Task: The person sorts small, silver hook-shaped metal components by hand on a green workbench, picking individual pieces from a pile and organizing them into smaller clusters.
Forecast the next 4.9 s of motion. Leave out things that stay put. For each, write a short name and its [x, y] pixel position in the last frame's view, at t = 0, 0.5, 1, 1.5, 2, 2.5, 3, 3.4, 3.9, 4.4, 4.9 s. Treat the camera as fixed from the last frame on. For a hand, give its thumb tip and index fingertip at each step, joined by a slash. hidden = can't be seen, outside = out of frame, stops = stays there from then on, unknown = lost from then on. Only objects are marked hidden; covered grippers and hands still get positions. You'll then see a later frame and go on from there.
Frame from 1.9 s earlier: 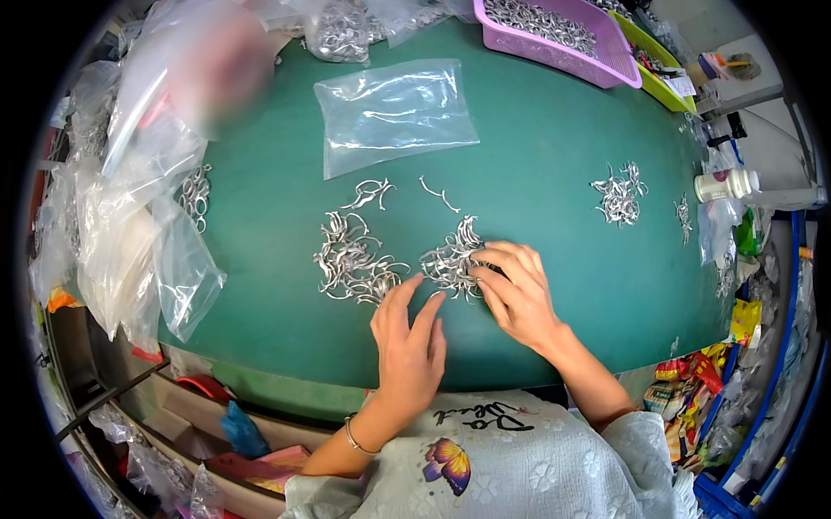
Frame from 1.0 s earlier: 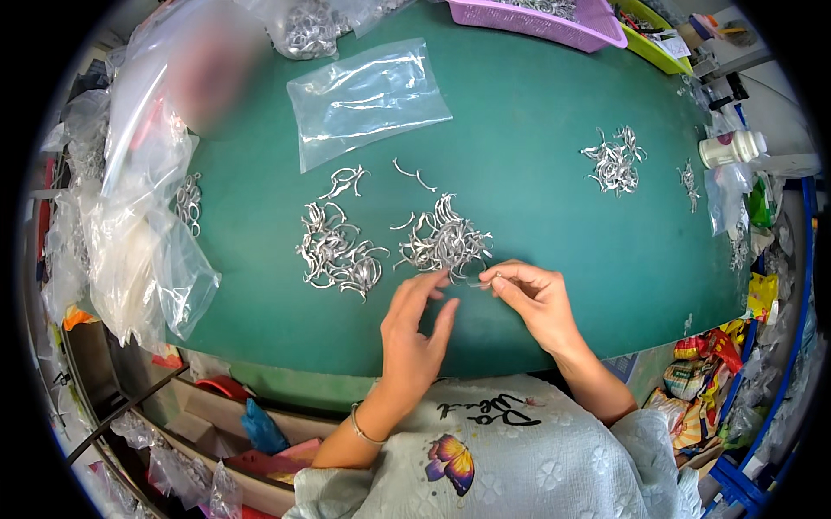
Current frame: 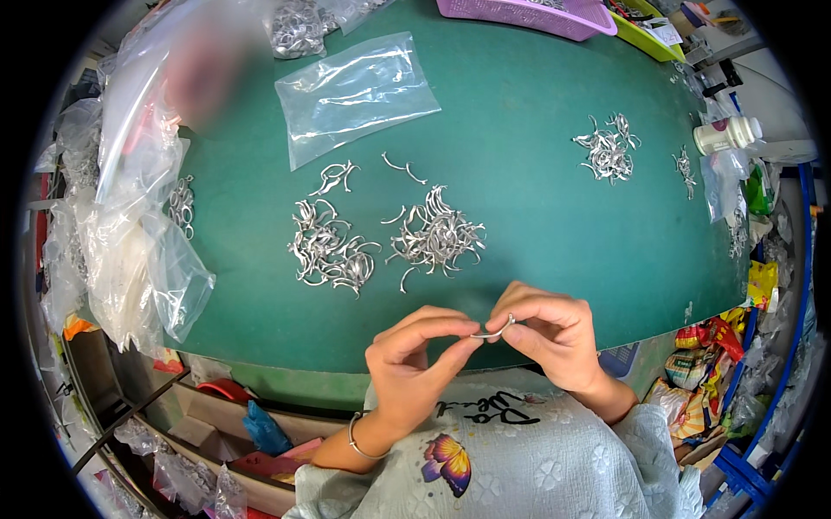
curved silver metal piece: [495, 333] [497, 339] [491, 346] [489, 352] [465, 357] hidden hidden hidden hidden hidden hidden
curved silver metal piece: hidden hidden hidden hidden [472, 250] [482, 306] [496, 346] [484, 345] [481, 350] [480, 344] [470, 340]
left hand: [476, 344]/[471, 323] [479, 347]/[472, 315] [486, 359]/[488, 331] [481, 360]/[485, 343] [442, 343]/[448, 347] [462, 326]/[458, 288] [476, 345]/[483, 332] [465, 342]/[473, 331] [459, 341]/[469, 331] [460, 348]/[469, 334] [456, 345]/[460, 332]
right hand: [501, 331]/[490, 323] [499, 338]/[496, 330] [502, 354]/[501, 336] [496, 366]/[504, 348] [483, 260]/[486, 251] [484, 311]/[473, 315] [496, 333]/[479, 356] [499, 347]/[490, 340] [503, 357]/[493, 347] [499, 365]/[499, 354] [490, 361]/[483, 351]

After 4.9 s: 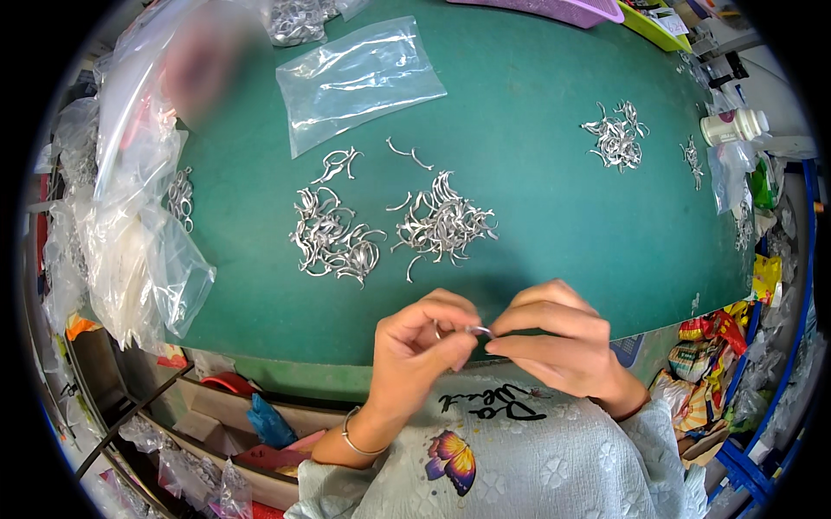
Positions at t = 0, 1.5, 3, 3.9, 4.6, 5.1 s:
curved silver metal piece: hidden [490, 289] [515, 307] [496, 328] hidden hidden
bunch of curved silver metal pieces: hidden [448, 301] [447, 323] [444, 325] [449, 314] hidden
left hand: [466, 337]/[471, 323] [471, 301]/[474, 284] [478, 332]/[474, 306] [471, 330]/[479, 316] [457, 301]/[472, 293] [453, 290]/[473, 287]
right hand: [501, 353]/[495, 342] [500, 295]/[498, 274] [531, 305]/[521, 277] [519, 316]/[509, 299] [504, 257]/[508, 246] [507, 225]/[512, 222]

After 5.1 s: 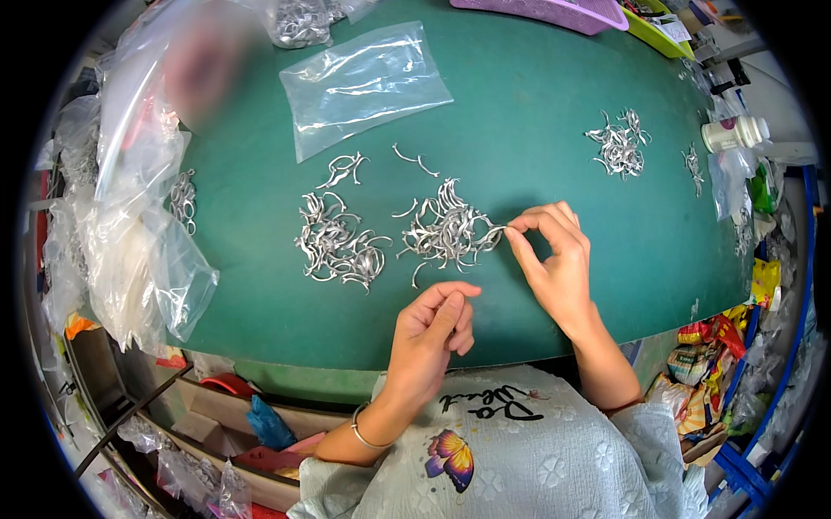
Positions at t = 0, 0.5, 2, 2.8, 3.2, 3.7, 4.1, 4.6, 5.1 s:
curved silver metal piece: [496, 230] [488, 303] hidden hidden hidden hidden hidden hidden hidden
curved silver metal piece: hidden [502, 222] [502, 222] [483, 284] [494, 308] [494, 312] [482, 308] hidden hidden
bunch of curved silver metal pieces: hidden hidden [456, 311] [438, 300] [442, 310] [444, 315] [439, 311] [446, 317] [452, 307]
left hand: [459, 297]/[479, 294] [481, 315]/[479, 294] [455, 301]/[466, 293] [465, 295]/[466, 268] [472, 310]/[474, 291] [473, 317]/[475, 297] [467, 318]/[468, 301] [450, 299]/[460, 298] [465, 306]/[479, 284]
right hand: [512, 232]/[517, 229] [497, 307]/[497, 290] [511, 259]/[522, 238] [506, 293]/[506, 286] [512, 310]/[510, 300] [514, 306]/[511, 299] [515, 342]/[502, 322] [519, 245]/[514, 232] [514, 239]/[518, 230]

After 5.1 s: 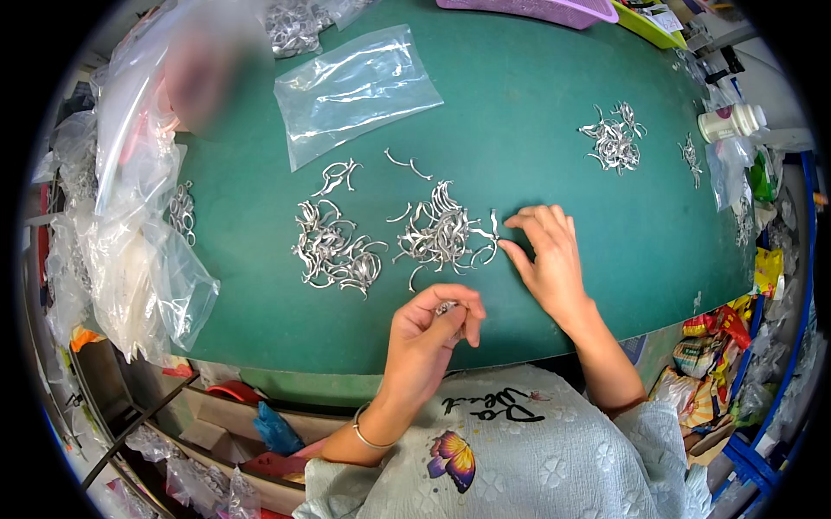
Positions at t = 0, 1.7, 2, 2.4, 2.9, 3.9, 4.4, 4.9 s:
curved silver metal piece: [493, 223] [482, 312] [483, 314] [486, 313] [474, 309] [488, 317] hidden hidden
curved silver metal piece: hidden [482, 236] [482, 236] [482, 236] [492, 244] [509, 298] [510, 315] [495, 338]
bunch of curved silver metal pieces: [448, 310] [434, 323] [435, 325] [439, 323] [451, 322] [446, 325] [453, 348] [446, 338]
left hand: [461, 308]/[474, 286] [467, 318]/[469, 305] [465, 320]/[470, 304] [465, 320]/[471, 302] [444, 295]/[462, 295] [473, 324]/[478, 313] [449, 323]/[464, 320] [483, 337]/[486, 317]
right hand: [510, 239]/[514, 230] [501, 311]/[494, 302] [502, 312]/[496, 304] [503, 340]/[500, 321] [496, 243]/[497, 235] [546, 292]/[528, 305] [545, 305]/[527, 317] [518, 327]/[508, 330]

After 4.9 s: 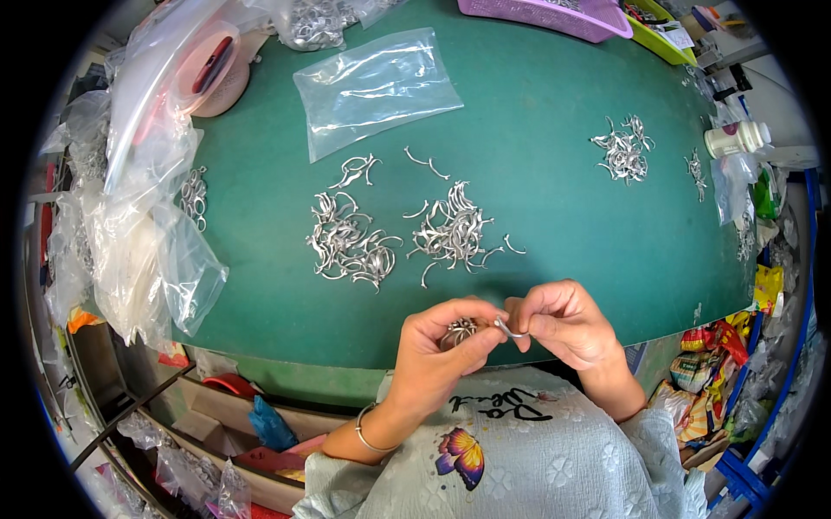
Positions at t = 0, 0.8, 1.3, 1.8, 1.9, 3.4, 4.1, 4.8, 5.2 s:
curved silver metal piece: [512, 247] [512, 247] [512, 247] [510, 246] [510, 260] [639, 299] [596, 323] [541, 349] [532, 352]
bunch of curved silver metal pieces: [460, 332] [458, 335] [471, 324] [461, 319] [460, 314] [590, 301] [540, 319] [478, 348] [483, 352]
left hand: [495, 332]/[499, 313] [494, 340]/[499, 323] [491, 323]/[501, 322] [472, 304]/[487, 298] [473, 305]/[485, 292] [618, 301]/[620, 284] [537, 293]/[547, 294] [519, 346]/[513, 340] [524, 350]/[522, 341]
right hand: [529, 324]/[519, 327] [535, 338]/[531, 326] [522, 335]/[521, 321] [521, 260]/[525, 251] [521, 273]/[526, 264] [651, 304]/[664, 302] [600, 275]/[592, 278] [539, 350]/[531, 335] [548, 350]/[536, 339]

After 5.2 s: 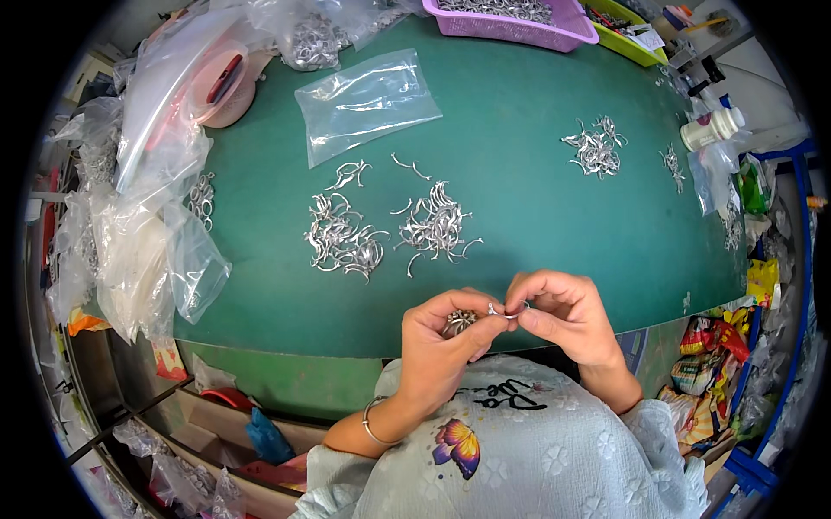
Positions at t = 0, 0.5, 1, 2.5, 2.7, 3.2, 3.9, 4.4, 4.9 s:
curved silver metal piece: [471, 243] [471, 243] [479, 245] [484, 295] [484, 301] [489, 316] [489, 324] [480, 316] hidden
bunch of curved silver metal pieces: [460, 322] [457, 321] [455, 329] [440, 311] [436, 315] [440, 326] [439, 333] stops
left hand: [498, 319]/[496, 310] [483, 317]/[488, 314] [453, 298]/[474, 301] [473, 300]/[475, 287] [467, 305]/[470, 291] [471, 322]/[478, 304] [469, 329]/[474, 315] [455, 318]/[465, 321] [449, 308]/[457, 313]
right hand: [521, 317]/[508, 307] [521, 303]/[511, 283] [491, 244]/[493, 239] [491, 293]/[486, 294] [498, 303]/[492, 293] [514, 306]/[502, 303] [508, 320]/[502, 310] [502, 303]/[490, 319] [461, 245]/[460, 230]

